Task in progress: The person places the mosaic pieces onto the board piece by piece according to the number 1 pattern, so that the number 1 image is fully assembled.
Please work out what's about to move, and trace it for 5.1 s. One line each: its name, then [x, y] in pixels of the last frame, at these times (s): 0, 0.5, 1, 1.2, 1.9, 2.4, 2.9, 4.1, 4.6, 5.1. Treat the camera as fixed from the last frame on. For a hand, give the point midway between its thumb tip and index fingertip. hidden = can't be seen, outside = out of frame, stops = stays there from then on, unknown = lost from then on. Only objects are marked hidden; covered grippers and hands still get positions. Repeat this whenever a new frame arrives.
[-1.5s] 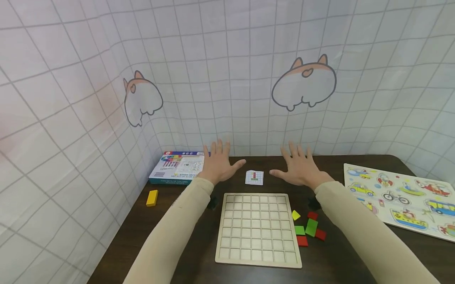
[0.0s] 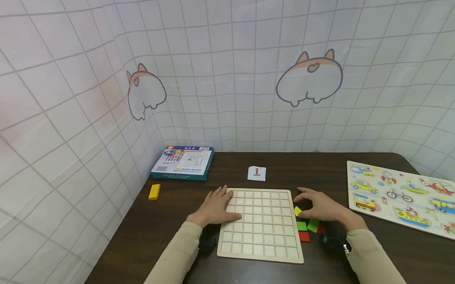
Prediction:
yellow triangle mosaic piece: [297, 211] [299, 207] [302, 203] [302, 204] [299, 203] [285, 196] [267, 191] [251, 198] stops
right hand: [292, 206] [293, 204] [299, 202] [299, 202] [296, 202] [284, 193] [265, 190] [250, 195] stops

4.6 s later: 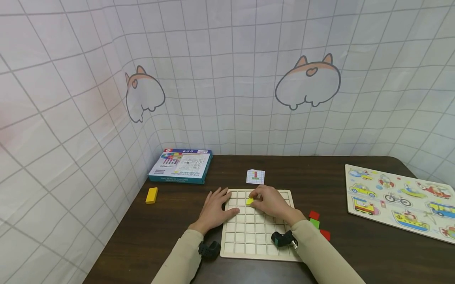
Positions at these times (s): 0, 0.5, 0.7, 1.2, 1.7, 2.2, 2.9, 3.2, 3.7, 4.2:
red square mosaic piece: [314, 215] [314, 215] [314, 215] [314, 215] [314, 215] [314, 215] [313, 214] [312, 211] [309, 204] [307, 202]
right hand: [248, 199] [249, 200] [250, 200] [266, 198] [288, 193] [303, 202] [309, 211] [309, 209] [306, 203] [303, 201]

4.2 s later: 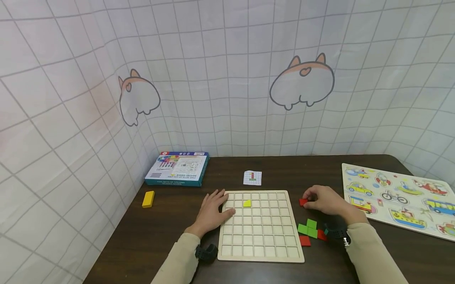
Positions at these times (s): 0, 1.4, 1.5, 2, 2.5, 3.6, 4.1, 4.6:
red square mosaic piece: [304, 202] [277, 202] [276, 201] [269, 201] [259, 202] [256, 203] stops
right hand: [300, 201] [274, 200] [272, 200] [265, 199] [257, 199] [254, 201] [254, 201] [264, 198]

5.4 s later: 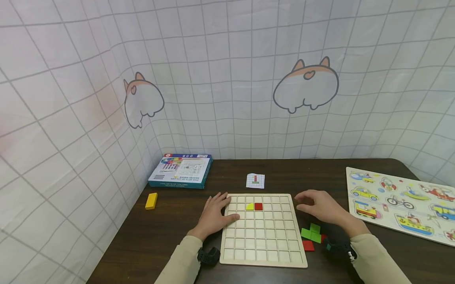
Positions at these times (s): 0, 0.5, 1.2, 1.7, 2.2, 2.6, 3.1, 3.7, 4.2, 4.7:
red square mosaic piece: [323, 238] [323, 238] [323, 238] [326, 240] [327, 235] [326, 229] [324, 225] [319, 215] [303, 212] [288, 208]
right hand: [293, 201] [304, 211] [318, 226] [321, 234] [322, 232] [321, 227] [318, 222] [313, 214] [298, 210] [283, 206]

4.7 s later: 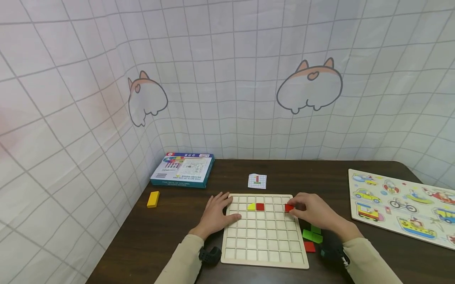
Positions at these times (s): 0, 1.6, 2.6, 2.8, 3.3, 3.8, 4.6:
red square mosaic piece: [289, 208] [262, 212] stops
right hand: [285, 207] [259, 210] [259, 212] [259, 213] [266, 209] [280, 202] [295, 210]

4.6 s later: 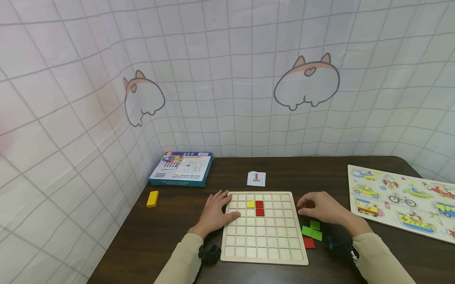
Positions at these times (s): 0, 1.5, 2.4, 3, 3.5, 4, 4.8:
red square mosaic piece: [309, 243] [309, 243] [311, 234] [307, 232] [305, 225] [298, 217] [282, 215]
right hand: [294, 207] [305, 236] [306, 232] [303, 228] [302, 222] [294, 216] [279, 214]

